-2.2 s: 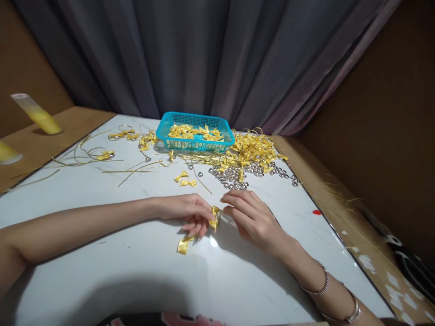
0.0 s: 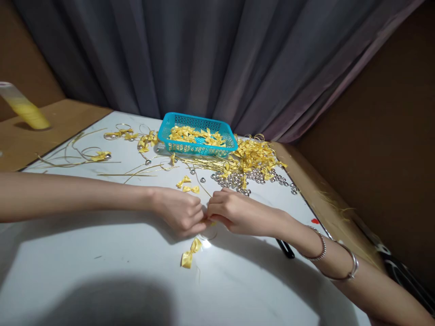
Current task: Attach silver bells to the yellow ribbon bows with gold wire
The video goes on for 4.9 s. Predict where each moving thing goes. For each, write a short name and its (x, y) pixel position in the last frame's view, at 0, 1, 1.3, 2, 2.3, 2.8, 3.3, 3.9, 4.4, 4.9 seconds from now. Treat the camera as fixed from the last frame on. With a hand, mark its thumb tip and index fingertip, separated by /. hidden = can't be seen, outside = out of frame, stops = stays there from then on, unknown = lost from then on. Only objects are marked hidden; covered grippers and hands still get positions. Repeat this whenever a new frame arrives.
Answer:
yellow ribbon bow with silver bell and gold wire: (209, 222) (209, 254) (210, 254) (214, 267) (213, 245) (212, 237) (208, 232) (208, 225) (205, 232) (208, 229)
left hand: (202, 223)/(199, 232) (197, 251)/(197, 259) (201, 248)/(199, 256) (202, 259)/(193, 263) (199, 241)/(195, 246) (196, 228)/(197, 237) (209, 232)/(203, 235) (213, 220)/(196, 230) (211, 226)/(211, 233) (211, 228)/(210, 232)
right hand: (215, 216)/(216, 225) (224, 238)/(216, 245) (229, 241)/(218, 249) (227, 258)/(223, 265) (226, 242)/(223, 250) (222, 240)/(216, 241) (215, 236)/(214, 244) (218, 239)/(209, 241) (214, 228)/(209, 235) (218, 226)/(214, 236)

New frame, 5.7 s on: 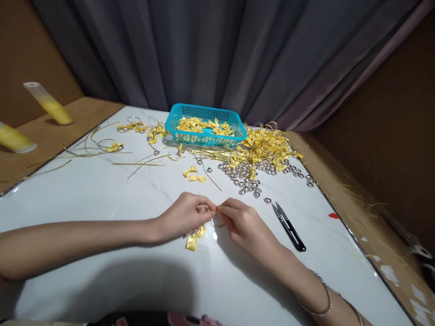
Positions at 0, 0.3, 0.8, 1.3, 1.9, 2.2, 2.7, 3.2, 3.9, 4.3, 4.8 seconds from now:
left hand: (215, 213)/(216, 218) (215, 205)/(213, 210) (215, 212)/(218, 217) (211, 209)/(215, 221) (215, 204)/(217, 208) (214, 206)/(216, 209) (215, 207)/(217, 212) (217, 207)/(218, 213) (214, 209)/(216, 213) (213, 211)/(215, 215) (212, 213)/(216, 217)
right hand: (228, 216)/(217, 222) (227, 213)/(218, 218) (225, 207)/(218, 214) (224, 208)/(216, 212) (224, 207)/(217, 213) (225, 208)/(217, 214) (226, 209)/(217, 214) (225, 209)/(216, 215) (225, 210)/(216, 216) (229, 210)/(218, 210) (228, 214)/(219, 219)

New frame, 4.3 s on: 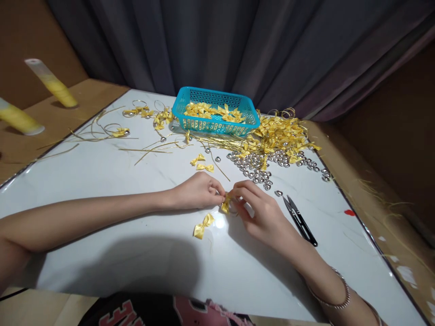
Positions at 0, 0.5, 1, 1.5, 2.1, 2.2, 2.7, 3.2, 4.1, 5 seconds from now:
right hand: (239, 201)/(228, 201) (238, 205)/(228, 210) (235, 204)/(228, 209) (237, 210)/(229, 213) (237, 209)/(226, 214) (240, 213)/(225, 212) (239, 229)/(224, 208) (238, 229)/(224, 208) (237, 234)/(226, 210) (242, 225)/(229, 213)

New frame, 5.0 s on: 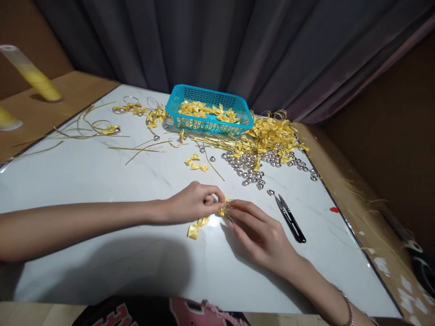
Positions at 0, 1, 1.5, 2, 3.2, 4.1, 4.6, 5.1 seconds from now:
left hand: (222, 205)/(222, 208) (223, 205)/(221, 207) (222, 205)/(221, 207) (223, 205)/(222, 207) (228, 205)/(219, 204) (233, 204)/(215, 213) (229, 196)/(211, 206) (231, 196)/(212, 206)
right hand: (236, 225)/(224, 213) (229, 231)/(218, 212) (228, 233)/(215, 212) (229, 237)/(217, 208) (218, 234)/(217, 213) (219, 236)/(217, 212) (223, 242)/(217, 213) (293, 223)/(299, 218)

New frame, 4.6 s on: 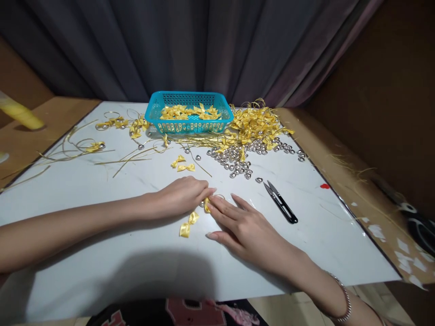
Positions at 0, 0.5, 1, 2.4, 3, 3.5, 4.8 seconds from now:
yellow ribbon bow with silver bell and gold wire: (207, 205) (211, 206) (210, 204) (209, 194) (212, 194) (210, 193) (217, 174)
black thread snips: (281, 203) (281, 202) (274, 196) (221, 208) (214, 202) (215, 203) hidden
left hand: (215, 189)/(200, 202) (215, 189)/(198, 202) (215, 185)/(198, 203) (213, 182)/(207, 203) (214, 185)/(209, 205) (214, 184)/(208, 204) (198, 176)/(212, 173)
right hand: (212, 234)/(205, 208) (281, 205)/(288, 199) (286, 207)/(276, 199) (230, 214)/(223, 198) (219, 208)/(213, 201) (222, 208)/(216, 194) (219, 164)/(217, 169)

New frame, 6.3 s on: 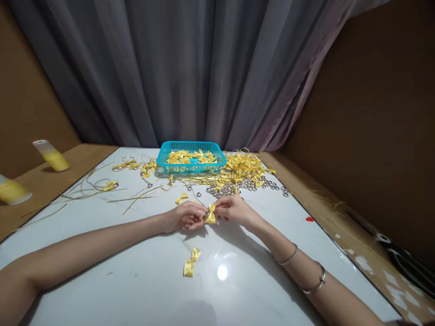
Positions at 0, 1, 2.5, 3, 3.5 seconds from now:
left hand: (205, 215)/(208, 222) (210, 207)/(211, 216) (206, 208)/(201, 224) stops
right hand: (212, 212)/(211, 216) (223, 204)/(214, 203) unknown

